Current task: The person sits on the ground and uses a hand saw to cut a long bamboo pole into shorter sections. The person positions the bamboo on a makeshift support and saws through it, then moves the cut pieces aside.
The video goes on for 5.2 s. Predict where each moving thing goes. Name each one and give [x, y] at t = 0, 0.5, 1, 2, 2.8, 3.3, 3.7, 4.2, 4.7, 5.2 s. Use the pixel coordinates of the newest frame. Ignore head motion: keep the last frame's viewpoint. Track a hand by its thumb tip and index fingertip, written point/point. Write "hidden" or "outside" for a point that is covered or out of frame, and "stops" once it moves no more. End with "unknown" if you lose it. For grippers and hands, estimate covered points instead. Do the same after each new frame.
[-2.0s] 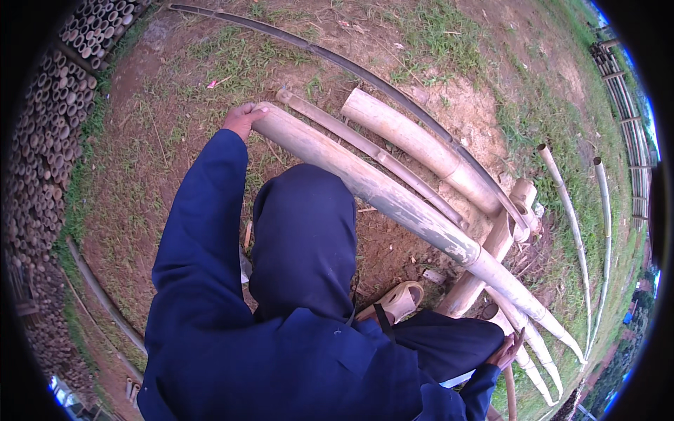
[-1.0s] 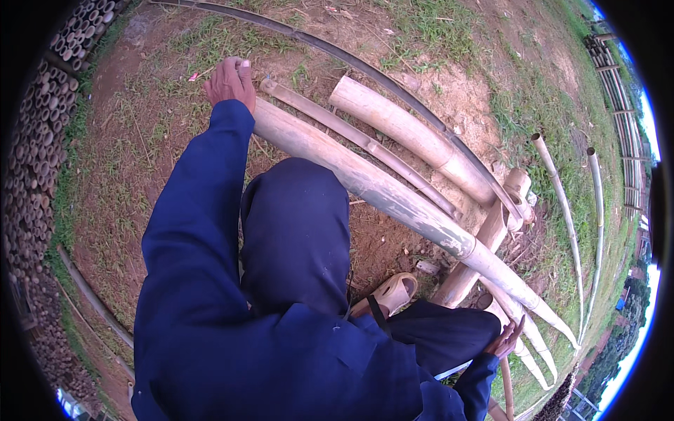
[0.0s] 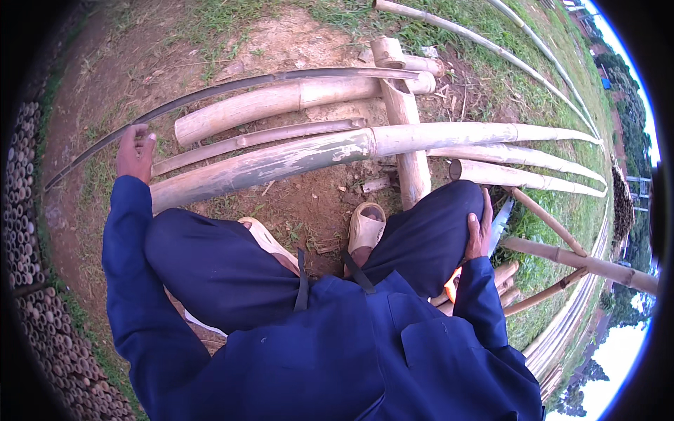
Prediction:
hand saw with orange handle: [497, 226] [478, 257] [474, 249] [385, 190] [357, 212] [355, 191] [359, 222] [344, 159] [350, 157] [349, 146]
long bamboo pole with green patch: [337, 148] [337, 148] [353, 138] [344, 140] [340, 144] [343, 142] [342, 144] [333, 137] [342, 142] [343, 140]
left hand: [152, 139]/[145, 131] [223, 176]/[224, 180] [304, 163]/[291, 117] [304, 174]/[288, 132] [305, 173]/[289, 139] [306, 173]/[291, 136] [303, 174]/[288, 142] [305, 169]/[290, 136] stops
right hand: [473, 213]/[487, 192] [441, 295]/[453, 287] [451, 276]/[457, 274] [394, 264]/[398, 252] [357, 272]/[361, 263] [359, 256]/[362, 252] [363, 285]/[363, 277] [335, 208]/[346, 197] [348, 228]/[352, 232] [349, 218]/[354, 221]

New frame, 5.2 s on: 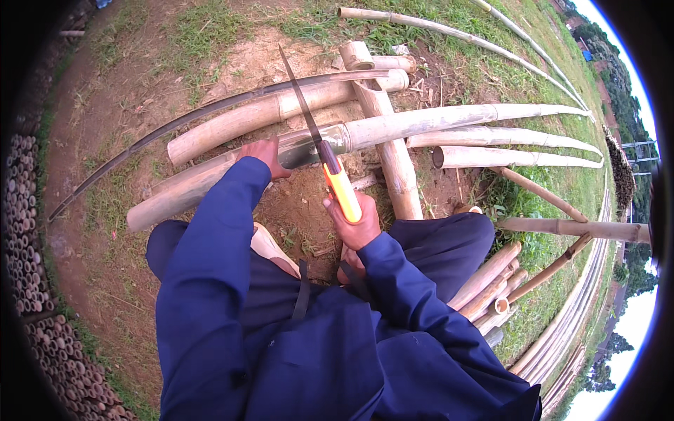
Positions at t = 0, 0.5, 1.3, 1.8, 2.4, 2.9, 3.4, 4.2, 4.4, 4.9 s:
hand saw with orange handle: [321, 145] [326, 157] [338, 194] [330, 182] [330, 179] [325, 167] [352, 226] [321, 165] [345, 208] [326, 163]
left hand: [287, 174]/[271, 145] [286, 143]/[265, 157] [283, 142]/[266, 158] [280, 134]/[264, 152] [270, 136]/[257, 150] stops
right hand: [329, 211]/[334, 214] [335, 213]/[337, 211] [353, 251]/[353, 245] [343, 241]/[345, 237] [347, 245]/[347, 243] [336, 217]/[338, 217] [368, 289]/[367, 272] [333, 221]/[338, 218] [361, 272]/[361, 260] [334, 224]/[337, 220]

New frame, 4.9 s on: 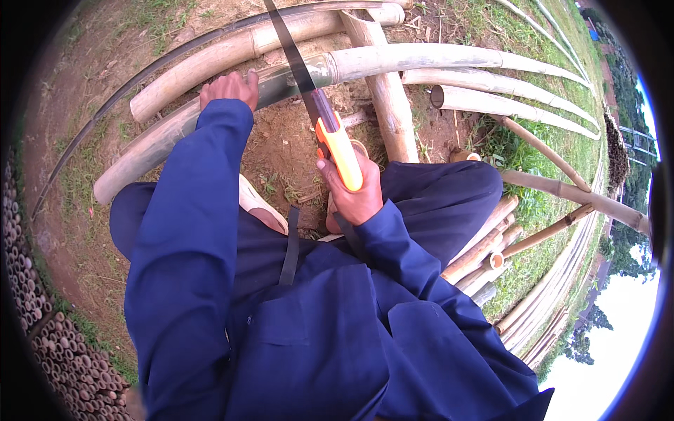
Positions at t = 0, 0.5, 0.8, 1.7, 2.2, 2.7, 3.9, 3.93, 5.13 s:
hand saw with orange handle: [311, 97] [304, 77] [348, 176] [307, 98] [296, 65] [313, 101] [340, 168] [344, 176] [343, 164]
right hand: [322, 169]/[326, 164] [320, 148]/[325, 150] [370, 257]/[372, 237] [325, 173]/[331, 172] [312, 134]/[316, 136] [324, 177]/[328, 171] [355, 236]/[357, 221] [369, 258]/[369, 237] [369, 247]/[368, 227]

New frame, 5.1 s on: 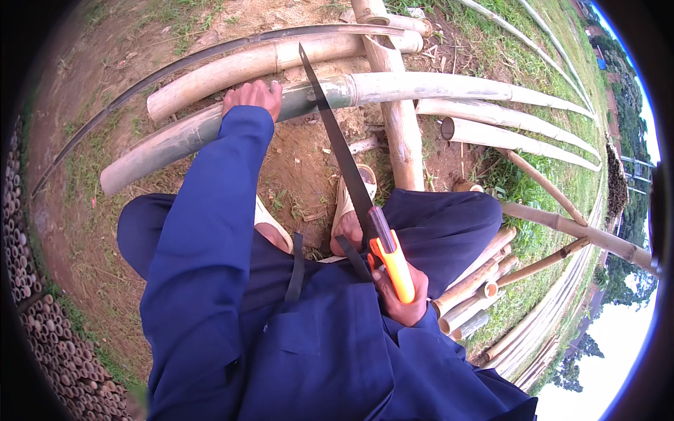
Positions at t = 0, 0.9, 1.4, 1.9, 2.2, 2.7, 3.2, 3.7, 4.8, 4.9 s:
hand saw with orange handle: [357, 187] [343, 158] [359, 185] [356, 190] [327, 110] [323, 100] [333, 128] [344, 163] [345, 172] [326, 112]
right hand: [375, 270]/[376, 251] [353, 228]/[353, 223] [382, 265]/[381, 247] [378, 273]/[380, 254] [332, 179]/[338, 176] [327, 167]/[333, 165] [343, 195]/[346, 191] [358, 232]/[357, 223] [362, 245]/[363, 231] [332, 182]/[335, 177]

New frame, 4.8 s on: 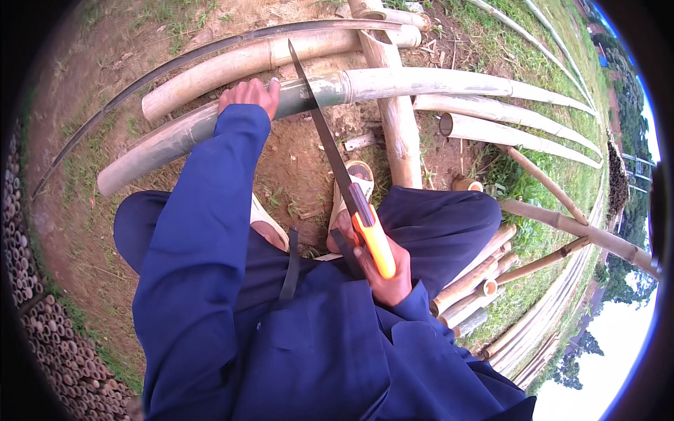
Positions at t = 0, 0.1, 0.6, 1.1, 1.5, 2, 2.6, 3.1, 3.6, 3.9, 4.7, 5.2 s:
hand saw with orange handle: [340, 172] [321, 110] [334, 149] [344, 176] [349, 189] [332, 166] [333, 163] [331, 163] [337, 159] [361, 210] [320, 109] [328, 137]
thin dark bamboo strip: [168, 65] [168, 65] [168, 65] [168, 65] [168, 65] [194, 55] [194, 42] [182, 31] [163, 56] stops
left hand: [274, 80]/[255, 99] [277, 75]/[257, 93] [274, 80]/[255, 99] [271, 78]/[253, 97] [273, 81]/[253, 100] [238, 35]/[238, 42] [212, 29]/[220, 26] [237, 19]/[243, 19] [270, 87]/[247, 95] [264, 86]/[242, 101] stops
right hand: [357, 246]/[358, 232] [327, 181]/[330, 176] [346, 221]/[350, 220] [360, 252]/[362, 239] [369, 270]/[370, 252] [344, 236]/[348, 231] [345, 238]/[346, 229] [347, 238]/[347, 230] [345, 232]/[351, 226] [378, 289]/[381, 272] [324, 174]/[331, 174] [342, 200]/[347, 201]

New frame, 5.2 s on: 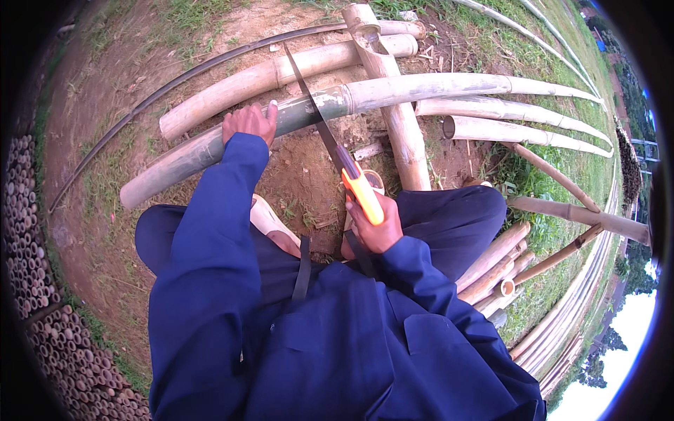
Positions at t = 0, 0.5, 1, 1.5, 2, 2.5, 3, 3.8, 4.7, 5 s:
hand saw with orange handle: [333, 147] [340, 168] [349, 189] [358, 205] [360, 207] [347, 190] [340, 176] [325, 135] [347, 187] [317, 119]
left hand: [275, 105]/[257, 119] [271, 105]/[255, 121] [270, 107]/[254, 122] [270, 108]/[254, 121] [269, 106]/[253, 120] [268, 106]/[252, 119] [267, 108]/[252, 120] [269, 105]/[251, 115] [264, 113]/[253, 119] [267, 112]/[255, 118]
right hand: [350, 205]/[355, 205] [358, 233]/[358, 226] [368, 256]/[367, 242] [379, 278]/[379, 255] [375, 265]/[377, 256] [361, 257]/[366, 250] [356, 245]/[359, 237] [337, 194]/[344, 193] [362, 253]/[366, 245] [327, 176]/[334, 175]

